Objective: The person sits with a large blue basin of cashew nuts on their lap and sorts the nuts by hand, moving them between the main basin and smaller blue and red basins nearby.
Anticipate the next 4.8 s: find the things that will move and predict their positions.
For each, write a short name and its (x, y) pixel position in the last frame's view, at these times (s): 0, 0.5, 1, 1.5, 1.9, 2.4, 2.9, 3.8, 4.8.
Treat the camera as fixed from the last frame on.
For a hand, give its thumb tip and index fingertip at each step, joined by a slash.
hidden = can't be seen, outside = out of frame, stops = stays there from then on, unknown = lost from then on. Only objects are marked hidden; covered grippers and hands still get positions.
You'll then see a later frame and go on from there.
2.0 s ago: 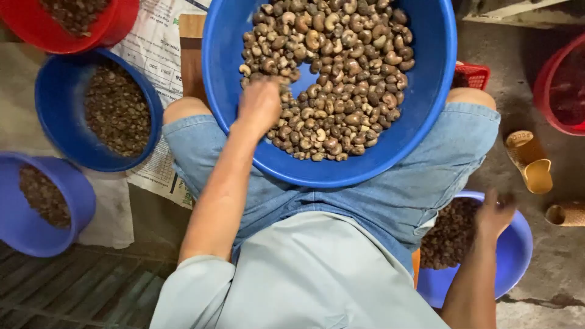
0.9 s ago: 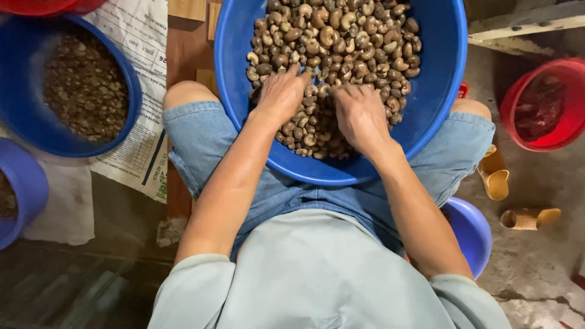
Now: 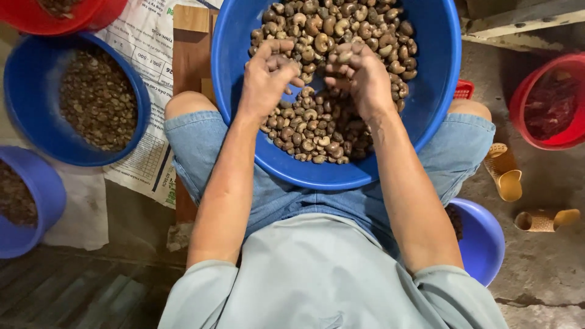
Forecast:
handful of cashew nuts: (345, 62) (347, 72) (349, 81) (352, 74) (355, 69) hidden hidden hidden (362, 67)
left hand: (295, 71)/(292, 45) (298, 84)/(293, 79) (302, 97)/(295, 97) (271, 51)/(280, 68) (282, 79)/(283, 64) (291, 66)/(288, 66) (262, 39)/(278, 43) (286, 54)/(283, 61) (301, 82)/(290, 67)
right hand: (350, 59)/(339, 49) (318, 97)/(324, 90) (347, 49)/(350, 72) (310, 83)/(313, 75) (373, 42)/(352, 38) (317, 76)/(317, 73) (316, 88)/(316, 87) (328, 78)/(321, 55) (379, 38)/(361, 54)

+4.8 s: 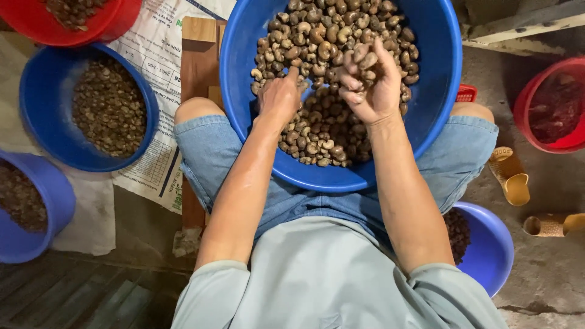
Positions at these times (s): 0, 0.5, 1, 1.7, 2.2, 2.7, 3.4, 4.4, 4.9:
handful of cashew nuts: (364, 69) hidden hidden hidden hidden hidden (371, 74) (329, 94) (311, 103)
left hand: (304, 86)/(294, 72) (300, 92)/(300, 70) (300, 68)/(298, 58) (298, 84)/(299, 70) (287, 70)/(286, 63) (298, 76)/(300, 67) (316, 69)/(315, 63) (271, 56)/(278, 55) (324, 97)/(326, 95)
right hand: (380, 42)/(363, 57) (326, 71)/(325, 65) (318, 84)/(318, 72) (338, 73)/(336, 79) (326, 76)/(326, 52) (334, 82)/(318, 66) (394, 45)/(365, 51) (320, 94)/(314, 88) (330, 79)/(310, 92)

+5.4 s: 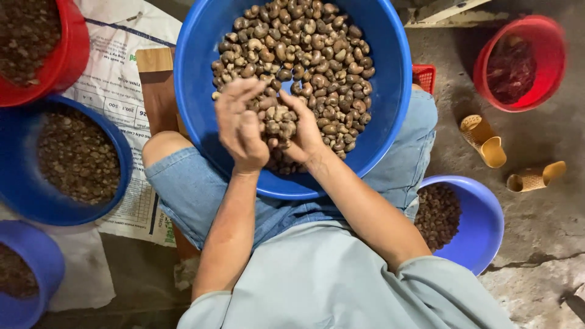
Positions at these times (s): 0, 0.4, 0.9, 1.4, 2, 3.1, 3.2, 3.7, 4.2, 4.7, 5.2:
handful of cashew nuts: (277, 121) (442, 133) (455, 222) hidden hidden hidden hidden hidden hidden hidden hidden
handful of cashew nuts: hidden hidden hidden hidden hidden hidden hidden hidden hidden (319, 78) (275, 77)
left hand: (250, 107)/(242, 81) (239, 92)/(232, 77) (249, 127)/(261, 109) (254, 125)/(255, 107) (245, 101)/(243, 89) (246, 105)/(250, 96) (247, 106)/(249, 96) (254, 88)/(252, 86) (250, 92)/(254, 81) (260, 100)/(261, 91) (258, 103)/(253, 93)
right hand: (287, 82)/(272, 100) (464, 109)/(441, 113) (476, 215)/(467, 217) (464, 141)/(477, 128) (266, 130)/(265, 102) (267, 102)/(261, 98) (265, 102)/(258, 98) (287, 96)/(286, 89) (281, 92)/(275, 86) (320, 63)/(316, 57) (288, 103)/(284, 100)

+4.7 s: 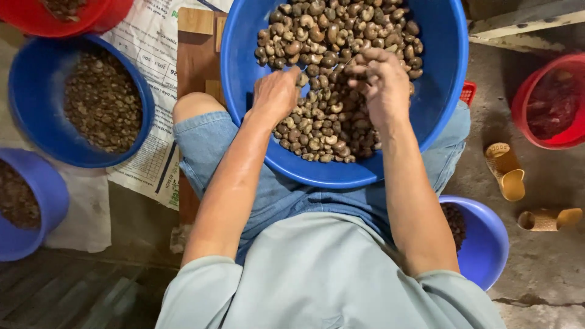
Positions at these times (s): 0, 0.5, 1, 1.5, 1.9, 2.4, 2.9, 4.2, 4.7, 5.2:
handful of cashew nuts: (364, 75) (321, 66) (265, 53) (264, 56) (263, 58) (261, 53) hidden hidden hidden hidden
left hand: (294, 85)/(296, 77) (291, 88)/(288, 77) (251, 30)/(270, 49) (286, 93)/(277, 89) (255, 43)/(276, 34) (252, 34)/(256, 22) (272, 68)/(265, 56) (281, 65)/(273, 61) (288, 93)/(284, 81) (300, 72)/(294, 76)
right hand: (370, 59)/(366, 53) (322, 94)/(318, 91) (321, 81)/(320, 75) (362, 55)/(353, 62) (305, 89)/(304, 83) (299, 63)/(285, 36) (324, 97)/(316, 76) (317, 95)/(323, 93) (313, 89)/(314, 88) (311, 93)/(319, 84)

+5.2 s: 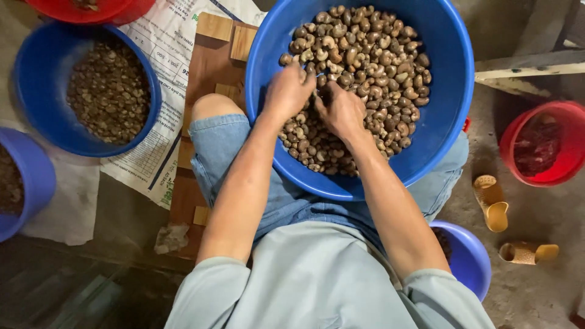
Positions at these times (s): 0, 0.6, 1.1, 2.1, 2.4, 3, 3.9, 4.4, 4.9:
handful of cashew nuts: hidden (364, 92) (360, 96) hidden hidden hidden (301, 82) (292, 83) (323, 104)
left hand: (313, 80)/(305, 83) (307, 52)/(308, 50) (291, 78)/(296, 64) (304, 46)/(303, 43) (299, 71)/(304, 47) (306, 71)/(298, 67) (302, 57)/(300, 67) (291, 53)/(289, 61) (341, 101)/(343, 94)
right hand: (318, 102)/(327, 94) (380, 71)/(356, 72) (364, 68)/(357, 68) (324, 74)/(329, 108) (337, 102)/(341, 92) (322, 98)/(324, 87) (340, 87)/(316, 74) (309, 93)/(307, 90) (340, 80)/(322, 89)

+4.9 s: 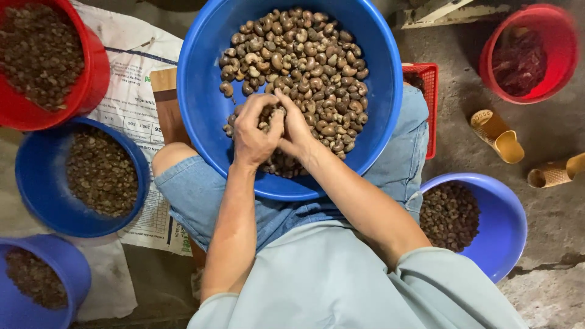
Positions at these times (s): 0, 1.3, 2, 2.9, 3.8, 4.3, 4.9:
handful of cashew nuts: (270, 117) (460, 231) hidden hidden hidden hidden hidden
left hand: (278, 110)/(277, 102) (267, 120)/(256, 121) (286, 135)/(271, 119) (257, 109)/(262, 100) (247, 105)/(255, 87) (261, 122)/(270, 114) (253, 108)/(256, 103)
right hand: (280, 89)/(270, 103) (482, 225)/(467, 223) (436, 119)/(451, 103) (275, 145)/(284, 116) (274, 118)/(276, 97) (286, 87)/(274, 72) (285, 100)/(277, 84)

